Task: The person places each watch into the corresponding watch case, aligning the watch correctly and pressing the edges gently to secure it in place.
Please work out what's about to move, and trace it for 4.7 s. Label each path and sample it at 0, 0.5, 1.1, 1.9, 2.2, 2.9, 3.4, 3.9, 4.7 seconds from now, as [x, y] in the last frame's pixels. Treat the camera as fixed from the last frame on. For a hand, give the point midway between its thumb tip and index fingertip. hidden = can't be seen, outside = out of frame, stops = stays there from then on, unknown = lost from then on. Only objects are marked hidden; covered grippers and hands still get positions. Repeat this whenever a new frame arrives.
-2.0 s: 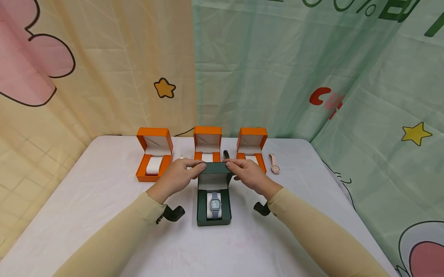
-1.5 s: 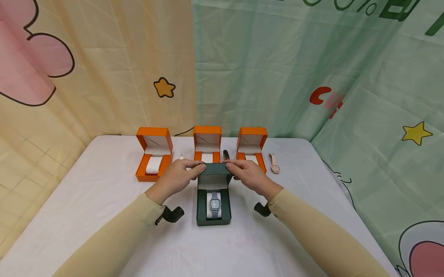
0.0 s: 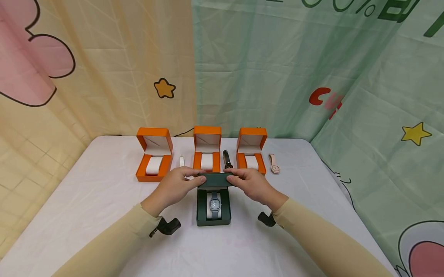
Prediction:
left hand: [203, 177] [203, 183] [203, 189] [204, 198] [204, 203] [204, 214] [204, 215] [204, 215] [192, 202]
right hand: [224, 176] [224, 181] [224, 187] [224, 196] [224, 201] [223, 211] [223, 211] [223, 212] [225, 199]

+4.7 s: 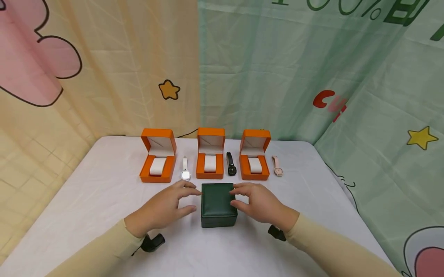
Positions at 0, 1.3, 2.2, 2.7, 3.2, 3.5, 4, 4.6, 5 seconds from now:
left hand: [196, 203] [151, 163] [152, 166] stops
right hand: [229, 200] [187, 172] [184, 177] [182, 178] stops

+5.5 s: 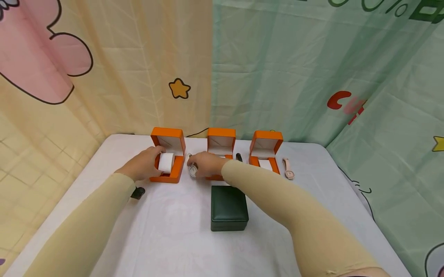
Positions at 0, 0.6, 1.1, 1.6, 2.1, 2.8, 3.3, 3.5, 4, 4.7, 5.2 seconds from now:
white wristwatch: [193, 169] [200, 163] [207, 159] [212, 160] [218, 160] [222, 160] stops
white watch cushion: [166, 162] [164, 157] [169, 157] [187, 157] [198, 159] [207, 161] [210, 163] stops
left hand: [161, 163] [159, 160] [163, 159] [182, 159] [194, 160] [202, 162] [205, 164] stops
right hand: [189, 171] [197, 163] [203, 160] [209, 160] [214, 161] [219, 161] stops

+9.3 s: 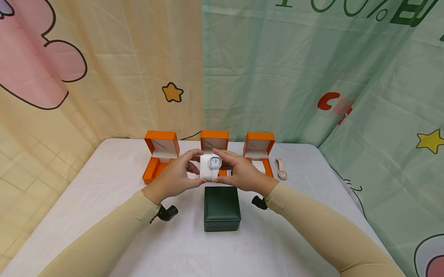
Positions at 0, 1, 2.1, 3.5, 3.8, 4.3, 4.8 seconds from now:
right hand: [212, 165] [210, 168] [208, 170] [205, 171] stops

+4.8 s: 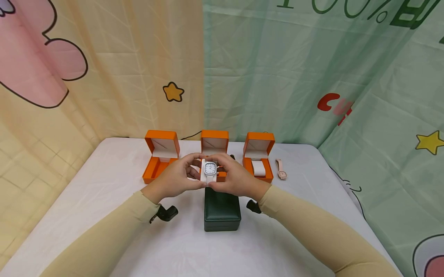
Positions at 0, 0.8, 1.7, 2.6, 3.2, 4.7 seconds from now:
white wristwatch: [210, 169] [206, 168] [202, 169] [188, 163] [169, 159] [164, 164]
white watch cushion: [208, 172] [204, 170] [200, 170] [187, 165] [168, 162] [163, 167]
left hand: [204, 171] [200, 170] [196, 170] [182, 164] [163, 161] [158, 166]
right hand: [204, 173] [200, 172] [197, 172] [190, 166] [170, 164] [166, 171]

